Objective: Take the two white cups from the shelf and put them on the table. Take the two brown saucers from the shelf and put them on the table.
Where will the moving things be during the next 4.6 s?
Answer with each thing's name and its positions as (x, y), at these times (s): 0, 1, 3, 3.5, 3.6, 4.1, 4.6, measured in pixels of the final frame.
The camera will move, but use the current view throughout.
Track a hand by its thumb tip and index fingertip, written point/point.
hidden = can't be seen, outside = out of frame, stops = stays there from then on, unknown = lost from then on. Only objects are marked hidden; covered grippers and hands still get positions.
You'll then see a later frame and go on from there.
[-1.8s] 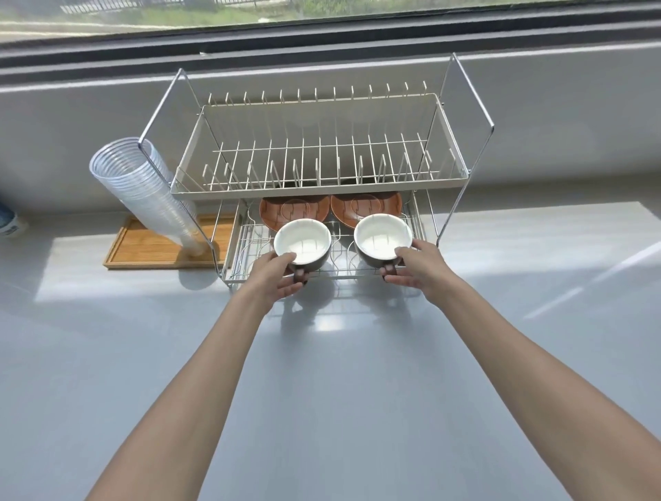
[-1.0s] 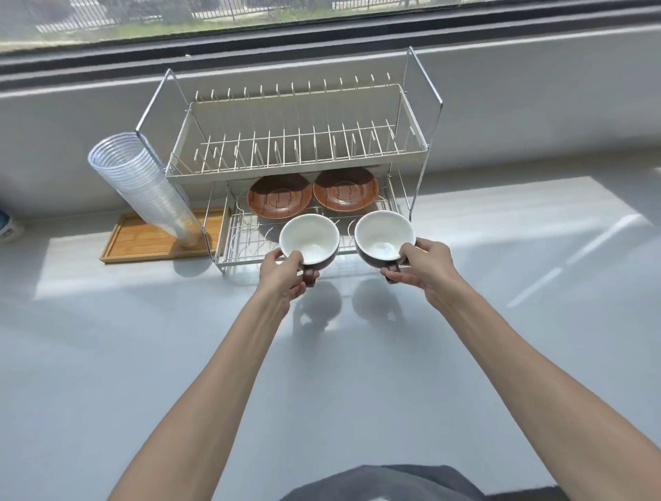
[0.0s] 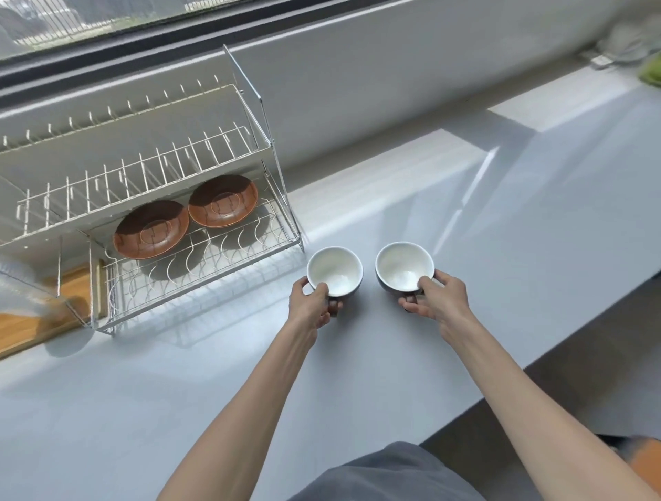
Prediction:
smaller white and brown cup: (335, 273) (350, 266) stops
larger white and brown cup: (404, 268) (418, 269) hidden hidden hidden hidden (419, 267)
larger brown saucer: (222, 200) (222, 200) (217, 201) (222, 206) (222, 207) (222, 224) (220, 277)
left hand: (323, 296)/(316, 279) (338, 285)/(333, 272) (202, 220)/(198, 225) (209, 227)/(202, 229) (210, 229)/(201, 230) (203, 250)/(198, 245) (194, 312)/(192, 300)
right hand: (423, 289)/(419, 270) (438, 290)/(430, 277) unknown

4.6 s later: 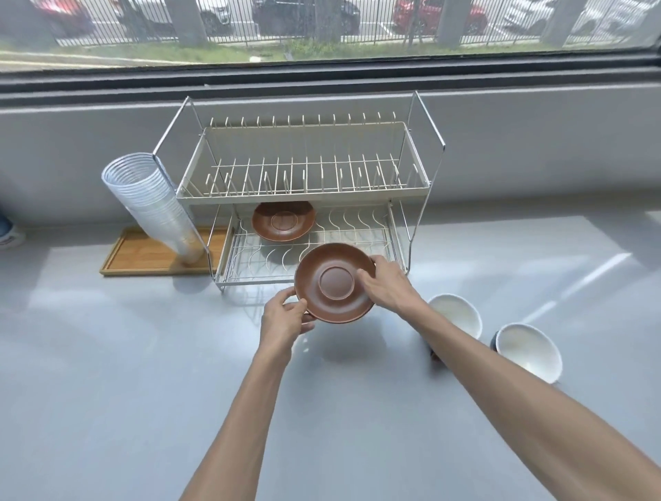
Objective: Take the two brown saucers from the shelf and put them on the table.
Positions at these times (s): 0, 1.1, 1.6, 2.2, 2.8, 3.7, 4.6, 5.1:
larger brown saucer: (336, 282) (433, 422) (476, 439) stops
smaller brown saucer: (283, 220) (283, 220) (283, 220) (283, 220) (283, 220) (283, 220) (286, 218) (301, 235)
left hand: (303, 302)/(302, 292) (389, 415)/(397, 403) (429, 426)/(438, 416) (431, 420)/(434, 415) (372, 367)/(371, 345) (277, 243)/(268, 225) (274, 208)/(255, 206) (284, 222)/(272, 220)
right hand: (358, 271)/(365, 266) (468, 426)/(476, 419) (514, 449)/(524, 443) (514, 443)/(524, 450) (418, 367)/(430, 346) (319, 244)/(324, 227) (293, 206)/(315, 209) (317, 226)/(331, 218)

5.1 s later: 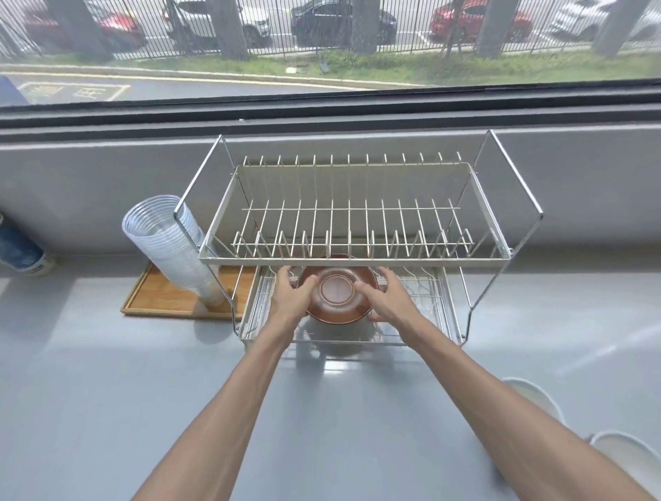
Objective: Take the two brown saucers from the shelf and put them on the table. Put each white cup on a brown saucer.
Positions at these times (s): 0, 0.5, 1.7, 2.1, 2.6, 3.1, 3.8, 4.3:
larger white and brown cup: (626, 461) (626, 461) (626, 461) (626, 461) (626, 461) (626, 461) (617, 472) (631, 483)
smaller brown saucer: (337, 289) (366, 356) outside outside (414, 496) stops
left hand: (318, 277)/(303, 269) (335, 339)/(326, 327) (385, 476)/(377, 462) outside/(383, 468) (426, 484)/(412, 444) outside/(590, 466) (645, 499)/outside outside
right hand: (356, 283)/(371, 270) (386, 357)/(410, 326) outside/(463, 479) outside/(461, 483) outside/(496, 492) outside outside outside

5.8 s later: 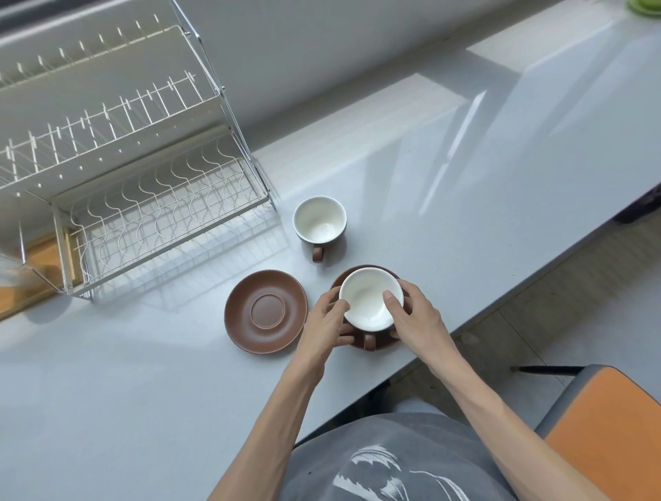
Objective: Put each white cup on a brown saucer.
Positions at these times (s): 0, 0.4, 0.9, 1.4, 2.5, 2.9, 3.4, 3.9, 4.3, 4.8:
smaller white and brown cup: (320, 222) (320, 222) (320, 222) (319, 220) (292, 245) (268, 289) (256, 309) stops
left hand: (348, 306)/(349, 289) (339, 282)/(336, 276) (297, 240)/(283, 217) (306, 217)/(291, 203) (274, 246)/(272, 231) (235, 282)/(248, 272) (226, 301)/(241, 294) (225, 302)/(236, 291) (218, 300)/(223, 294) (224, 293)/(234, 294)
right hand: (385, 290)/(391, 280) (389, 272)/(394, 267) (342, 230)/(352, 202) (324, 218)/(343, 198) (297, 237)/(316, 222) (271, 282)/(291, 261) (254, 304)/(275, 281) (254, 302)/(271, 279) (276, 295)/(284, 275) (286, 294)/(290, 288)

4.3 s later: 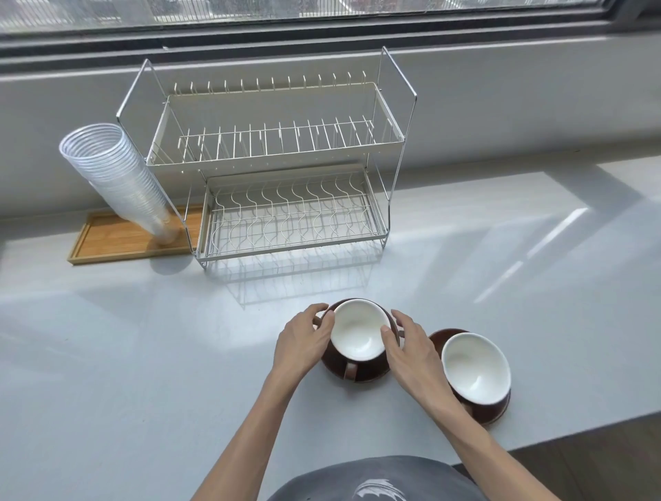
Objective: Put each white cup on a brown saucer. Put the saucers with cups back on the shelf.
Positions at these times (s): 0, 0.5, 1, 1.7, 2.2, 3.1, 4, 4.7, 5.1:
smaller white and brown cup: (359, 331) (360, 331) (350, 324) (335, 255) (327, 209) (332, 190) stops
smaller brown saucer: (357, 341) (358, 341) (351, 337) (336, 272) (328, 227) (333, 203) stops
left hand: (331, 310)/(330, 307) (336, 306)/(339, 310) (324, 313)/(328, 317) (304, 249)/(308, 251) (300, 206)/(302, 209) (309, 187)/(310, 197) (339, 231)/(337, 225) (435, 314)/(430, 284) (453, 345)/(439, 324)
right hand: (385, 326)/(391, 310) (390, 329)/(388, 324) (381, 313)/(368, 315) (364, 239)/(349, 244) (353, 199)/(340, 209) (359, 181)/(355, 188) (366, 223)/(364, 225) (469, 310)/(472, 287) (505, 351)/(500, 339)

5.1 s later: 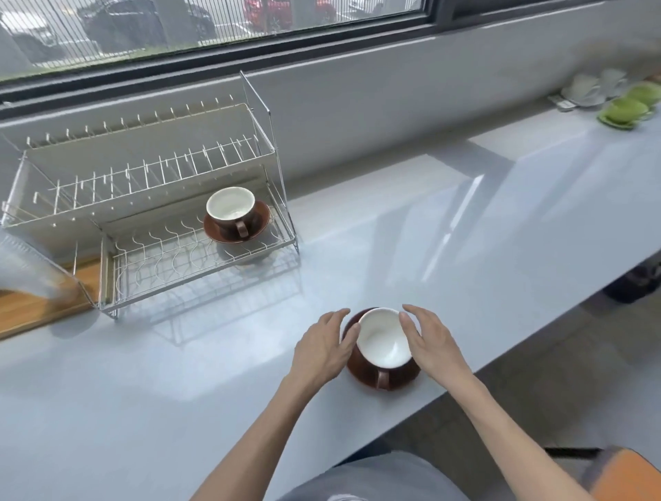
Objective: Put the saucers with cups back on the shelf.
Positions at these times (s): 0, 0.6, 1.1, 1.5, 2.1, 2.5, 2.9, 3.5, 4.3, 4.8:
larger white and brown cup: (384, 339) (384, 339) (352, 327) (303, 309) (211, 277) (164, 246) (150, 240) (144, 235) (139, 228) (139, 228)
larger brown saucer: (382, 349) (383, 349) (353, 338) (308, 321) (219, 292) (175, 261) (158, 253) (152, 249) (143, 237) (143, 237)
left hand: (358, 323)/(349, 308) (358, 322)/(359, 326) (322, 316)/(326, 320) (267, 303)/(276, 307) (172, 273)/(183, 279) (132, 246)/(142, 252) (120, 238)/(124, 241) (120, 239)/(120, 242) (171, 243)/(167, 247) (208, 205)/(184, 198)
right hand: (402, 314)/(402, 306) (415, 326)/(402, 336) (378, 310)/(369, 322) (325, 287)/(319, 301) (231, 249)/(233, 265) (186, 219)/(185, 231) (177, 217)/(177, 230) (170, 214)/(173, 231) (210, 229)/(214, 232) (233, 203)/(242, 190)

